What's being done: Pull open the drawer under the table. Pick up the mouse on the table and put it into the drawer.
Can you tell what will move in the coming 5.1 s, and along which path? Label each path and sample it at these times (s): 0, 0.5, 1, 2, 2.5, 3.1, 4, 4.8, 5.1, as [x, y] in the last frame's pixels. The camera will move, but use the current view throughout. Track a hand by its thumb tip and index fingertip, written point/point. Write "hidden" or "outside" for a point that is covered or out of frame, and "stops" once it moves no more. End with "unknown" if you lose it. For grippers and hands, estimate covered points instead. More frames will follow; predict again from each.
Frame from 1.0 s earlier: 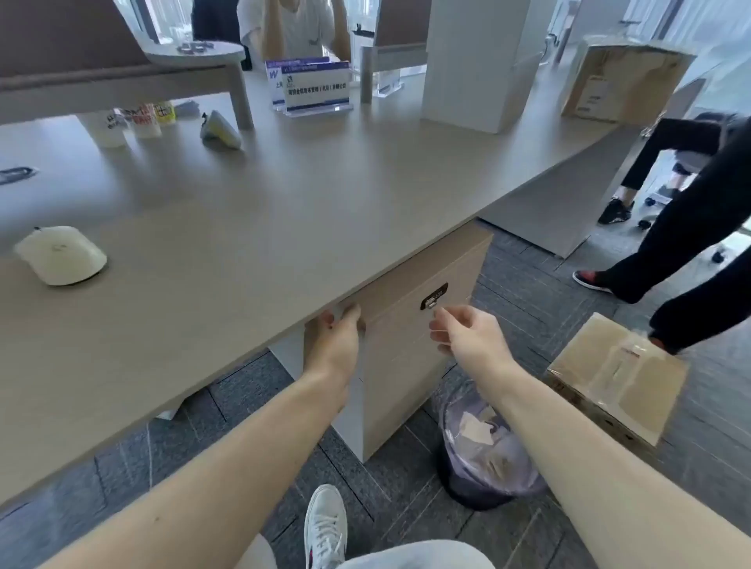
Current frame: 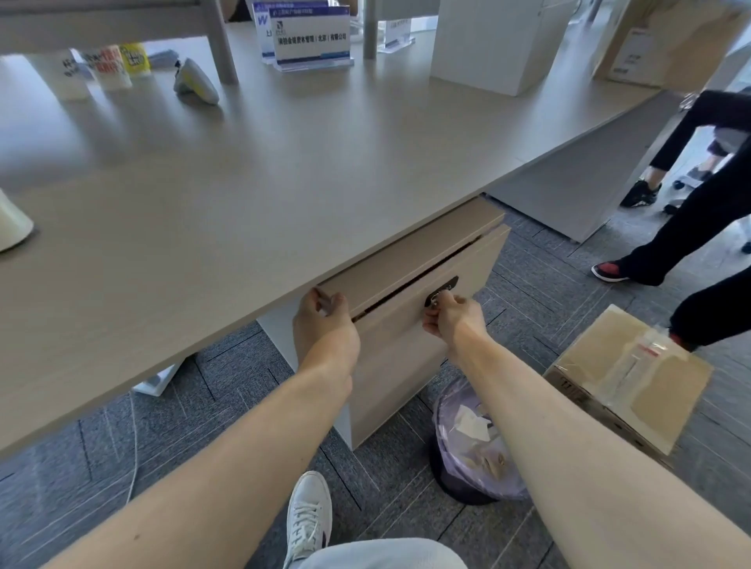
wooden drawer with black lock: [422, 293] [468, 338] [475, 354] [484, 365] stops
white computer mouse: [9, 223] [9, 223] [9, 223] [9, 223] [9, 223] [77, 172] [543, 286] [455, 302] [448, 301]
left hand: [334, 292]/[337, 300] [339, 291]/[336, 294] [334, 297]/[337, 298] outside outside outside [421, 330]/[386, 270] [399, 321]/[387, 283] [397, 324]/[385, 288]
right hand: [440, 298]/[435, 305] [549, 382]/[529, 386] [579, 408]/[562, 415] [212, 185]/[224, 193] outside [60, 198]/[95, 132] [519, 307]/[561, 262] [464, 324]/[474, 305] [450, 325]/[468, 297]

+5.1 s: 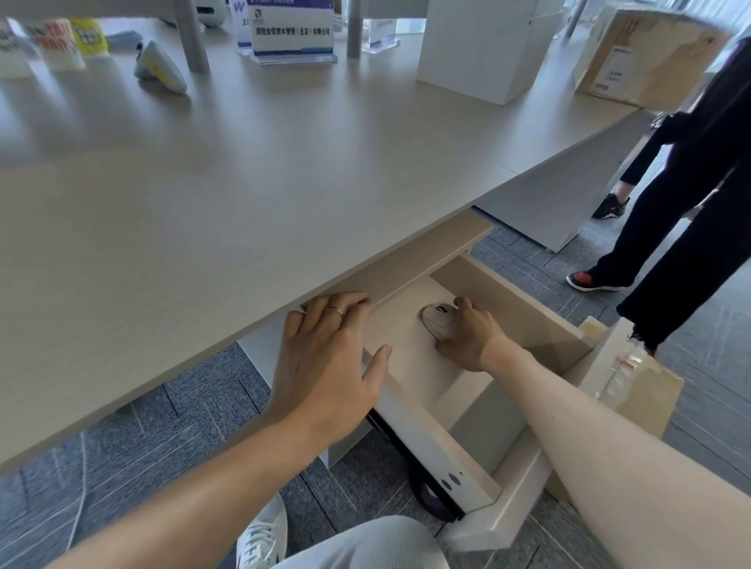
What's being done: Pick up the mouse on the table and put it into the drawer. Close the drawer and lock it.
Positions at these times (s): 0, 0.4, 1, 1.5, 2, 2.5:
wooden drawer with black lock: [472, 397] [472, 397] [469, 368] [430, 338] [400, 314] [396, 311]
white computer mouse: [441, 323] [471, 343] [471, 343] [471, 343] hidden hidden
left hand: [385, 348]/[372, 306] [394, 348]/[373, 308] [393, 341]/[374, 303] [353, 349]/[372, 312] [340, 345]/[368, 310] [343, 343]/[369, 309]
right hand: [438, 342]/[456, 312] [614, 321]/[655, 328] [563, 357]/[557, 328] [491, 324]/[500, 285] [438, 296]/[451, 257] [437, 280]/[438, 255]

